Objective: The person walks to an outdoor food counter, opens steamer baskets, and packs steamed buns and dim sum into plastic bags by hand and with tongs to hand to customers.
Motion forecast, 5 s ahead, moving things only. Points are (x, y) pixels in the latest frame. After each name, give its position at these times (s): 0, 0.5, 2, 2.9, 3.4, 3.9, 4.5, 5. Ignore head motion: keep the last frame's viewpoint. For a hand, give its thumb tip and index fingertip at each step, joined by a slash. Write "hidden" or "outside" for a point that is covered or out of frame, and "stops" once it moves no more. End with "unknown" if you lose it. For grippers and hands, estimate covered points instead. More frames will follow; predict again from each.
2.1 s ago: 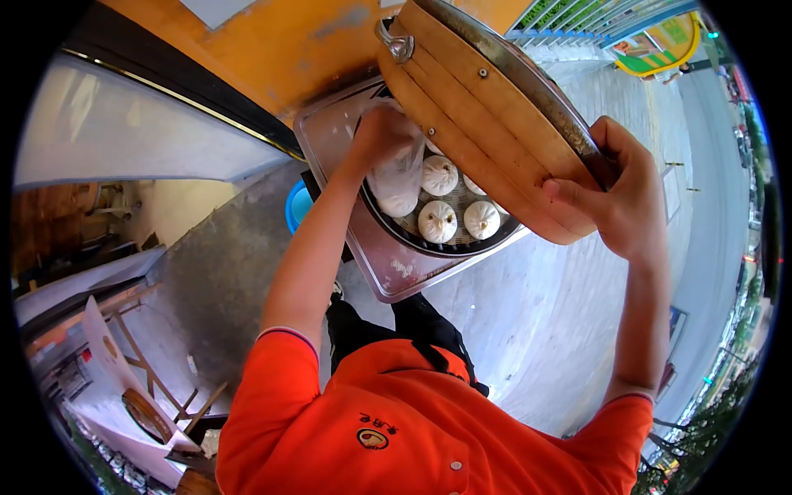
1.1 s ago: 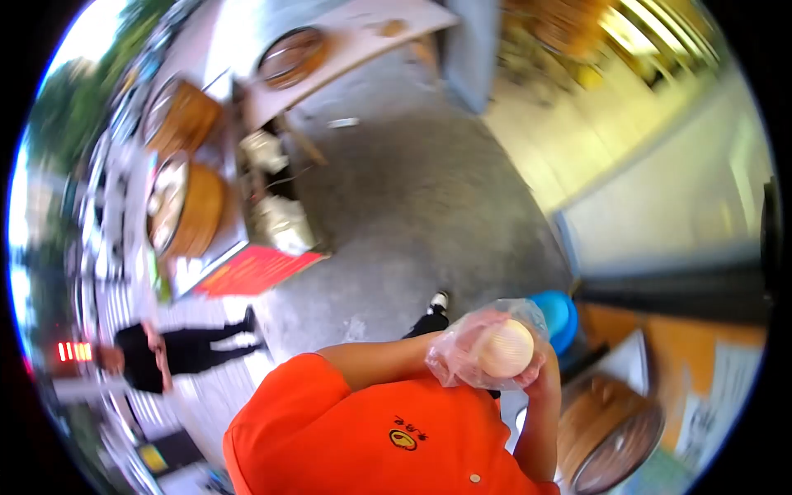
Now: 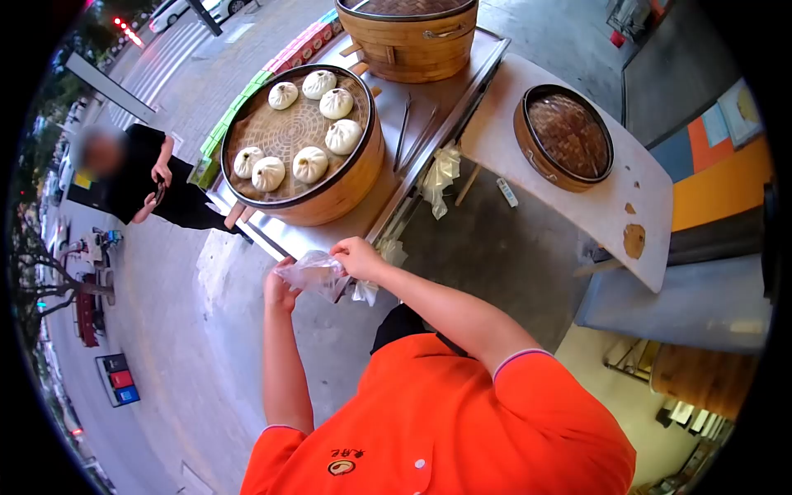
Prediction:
woven bamboo steamer lid: outside outside outside outside outside outside outside (625, 337)
bamboo steamer basket of buns: outside outside outside outside outside outside outside (613, 338)
white steamed bun: (319, 278) (308, 262) stops
metal tongs: (412, 134) (407, 115) outside outside outside outside outside (664, 367)
left hand: (285, 263)/(290, 256) (284, 306)/(283, 302) outside outside outside outside (467, 452)/(462, 443) (576, 257)/(555, 271)
right hand: (335, 248)/(332, 247) (392, 139)/(420, 124) outside outside outside outside outside (654, 368)/(641, 359)

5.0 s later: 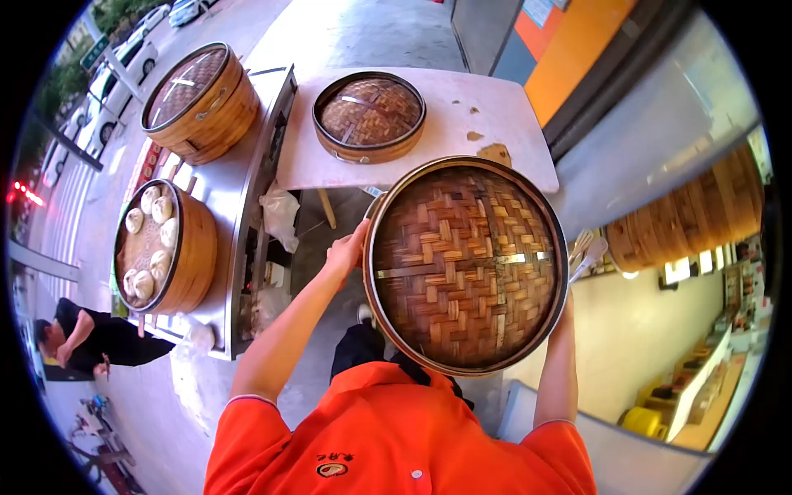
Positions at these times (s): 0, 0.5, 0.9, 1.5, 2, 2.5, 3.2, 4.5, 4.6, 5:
woven bamboo steamer lid: (467, 265) (496, 160) (496, 128) stops
bamboo steamer basket of buns: (462, 272) (481, 184) (488, 154) (483, 148) stops
clear plastic bag: (196, 337) (196, 337) (196, 337) (196, 337) (193, 358) outside outside outside stops
white steamed bun: (202, 337) (202, 337) (202, 337) (202, 337) (198, 351) (308, 489) outside outside outside hidden
metal tongs: (583, 259) (566, 146) (560, 109) (265, 237) (163, 334) outside outside outside outside outside
left hand: (364, 222)/(369, 244) (428, 134)/(429, 159) (441, 126)/(440, 135) (185, 346)/(178, 365) (195, 382)/(194, 381) outside outside outside stops
right hand: (563, 268)/(544, 268) (535, 144)/(532, 157) (526, 122)/(534, 130) (271, 251)/(263, 231) (176, 345)/(173, 337) (280, 494)/(278, 493) outside outside outside outside

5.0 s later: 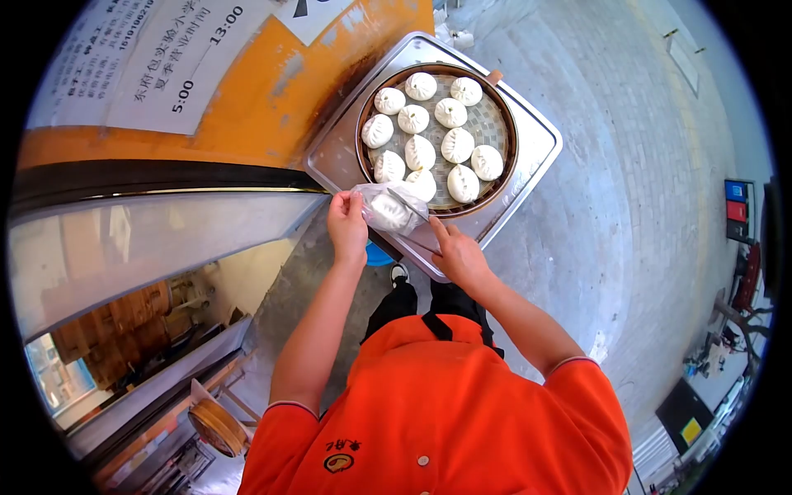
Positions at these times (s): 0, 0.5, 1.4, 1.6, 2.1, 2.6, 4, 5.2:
clear plastic bag: (392, 208) (391, 210) (542, 474) (543, 491) outside outside outside outside
metal tongs: (415, 218) (435, 181) (471, 485) (450, 492) (420, 489) (406, 466) (303, 462) (248, 456)
white steamed bun: (391, 208) (385, 240) outside outside outside outside hidden hidden
left hand: (355, 191)/(360, 195) (359, 209)/(366, 205) (553, 483)/(557, 485) outside outside outside outside (294, 487)/(297, 485)
right hand: (438, 253)/(439, 220) (415, 218)/(427, 205) (456, 484)/(458, 484) (440, 490)/(439, 492) (428, 482)/(421, 483) (412, 460)/(406, 462) (313, 464)/(307, 456) (256, 459)/(253, 454)

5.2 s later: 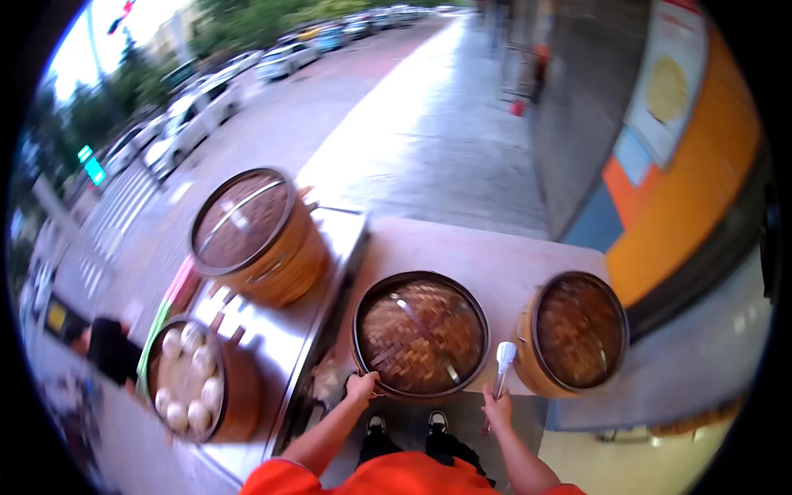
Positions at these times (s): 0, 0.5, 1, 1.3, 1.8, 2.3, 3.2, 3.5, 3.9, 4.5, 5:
woven bamboo steamer lid: (577, 332) (577, 332) (577, 332) (577, 332) (577, 332) (577, 332) (527, 330) (495, 293) stops
bamboo steamer basket of buns: (551, 345) (551, 345) (551, 345) (551, 345) (551, 345) (551, 345) (521, 340) (507, 339) stops
metal tongs: (501, 374) (411, 364) (185, 339) (194, 338) (454, 371) (619, 325) (587, 291) (567, 240) (295, 345) (285, 340) (285, 340)
woven bamboo steamer lid: (421, 335) (281, 379) (171, 377) stops
left hand: (378, 374)/(376, 379) (244, 461)/(224, 445) (154, 427)/(161, 429) (149, 424)/(159, 427) (313, 493)/(311, 491) (453, 379)/(443, 376) (463, 335)/(461, 347) (432, 359)/(427, 360) (351, 462)/(354, 467) (295, 468)/(297, 464) (288, 479)/(287, 477)
right hand: (483, 391)/(491, 394) (378, 412)/(384, 382) (190, 369)/(190, 351) (188, 380)/(194, 364) (444, 390)/(460, 389) (610, 334)/(625, 337) (583, 300)/(572, 310) (561, 266)/(568, 257) (304, 354)/(286, 339) (359, 431)/(357, 427) (349, 419)/(348, 415)

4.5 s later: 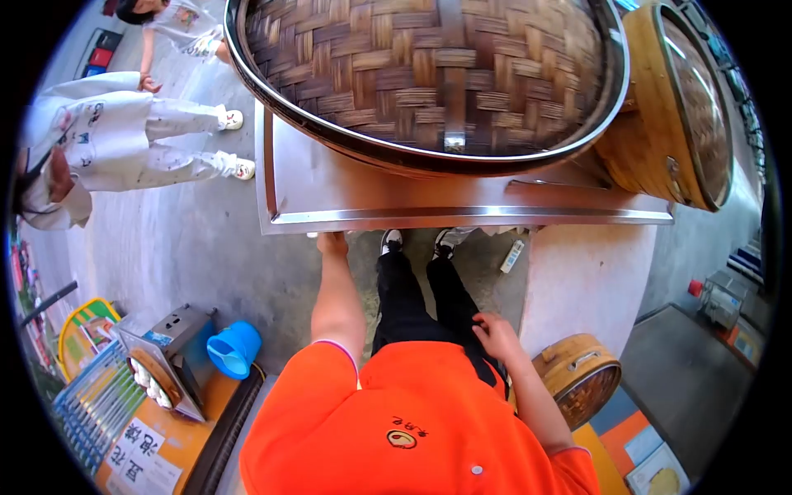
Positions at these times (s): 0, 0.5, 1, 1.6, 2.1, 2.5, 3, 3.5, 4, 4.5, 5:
woven bamboo steamer lid: (691, 105) (691, 105) (691, 105) (691, 105) (691, 105) (691, 105) (691, 105) (691, 105) (691, 105) (691, 105) (708, 109)
clear plastic bag: hidden hidden (336, 256) (392, 341) (510, 318) (581, 273) (609, 290) (636, 288) (618, 295) (707, 260) (688, 291)
left hand: (339, 212)/(344, 208) (317, 215)/(319, 212) (337, 270)/(333, 273) (380, 322)/(378, 344) (527, 357)/(503, 347) (589, 331)/(566, 323) (597, 332)/(589, 332) (627, 302)/(613, 303) (619, 271)/(617, 270) (716, 267)/(738, 199) (714, 287)/(680, 227)
right hand: (477, 327)/(477, 318) (488, 308)/(489, 299) (461, 310)/(462, 299) (415, 351)/(408, 328) (507, 337)/(504, 329) (565, 336)/(572, 322) (589, 356)/(603, 337) (640, 312)/(635, 311) (696, 326)/(723, 303) (642, 362)/(654, 359) (732, 194)/(741, 195)

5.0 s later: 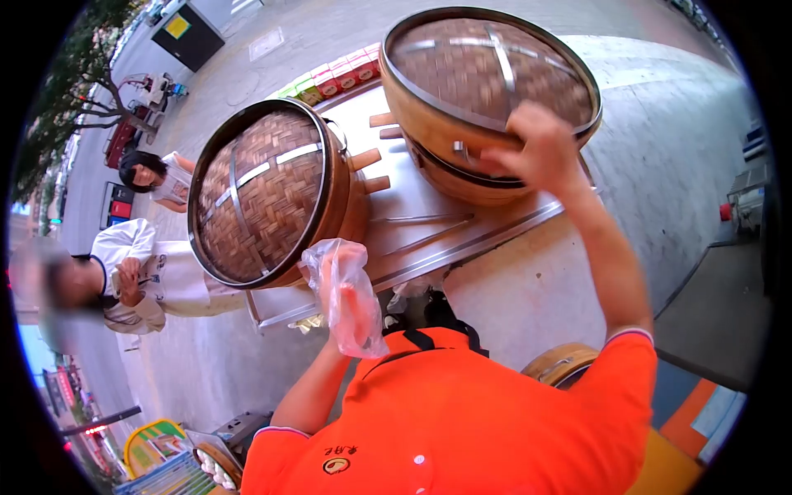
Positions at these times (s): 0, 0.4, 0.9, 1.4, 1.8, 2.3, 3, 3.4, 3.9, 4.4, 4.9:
woven bamboo steamer lid: (490, 77) (527, 35) (682, 196) (584, 281) (574, 279) stops
clear plastic bag: (344, 297) (362, 287) (400, 286) (420, 274) (400, 261) (420, 236) (468, 120) (467, 116) (464, 117) (452, 106) (439, 130)
bamboo steamer basket of corn and shumai: (476, 155) (476, 155) (476, 155) (476, 155) (476, 155) (483, 123) (486, 129) (488, 130) (488, 129) (487, 130) (507, 114)
handful of shumai dumplings: hidden (481, 99) (481, 99) (481, 99) (481, 99) (481, 99) (481, 99) (481, 113) (476, 113) (462, 99) (448, 103)
left hand: (343, 287)/(359, 255) (365, 274)/(376, 255) (404, 274)/(417, 259) (438, 277)/(441, 254) (415, 245)/(417, 238) (438, 224)/(431, 217) (479, 129)/(482, 101) (477, 131)/(488, 110) (477, 128)/(489, 113) (467, 93)/(462, 86) (410, 85)/(452, 78)
right hand: (494, 150)/(517, 133) (572, 9)/(600, 38) (722, 227)/(726, 243) (535, 290)/(545, 295) (583, 127)/(582, 131) (577, 116)/(574, 120) (584, 140)/(581, 146) (583, 140)/(581, 144) (583, 139)/(581, 145) (583, 141)/(580, 145) (584, 154)/(584, 146)

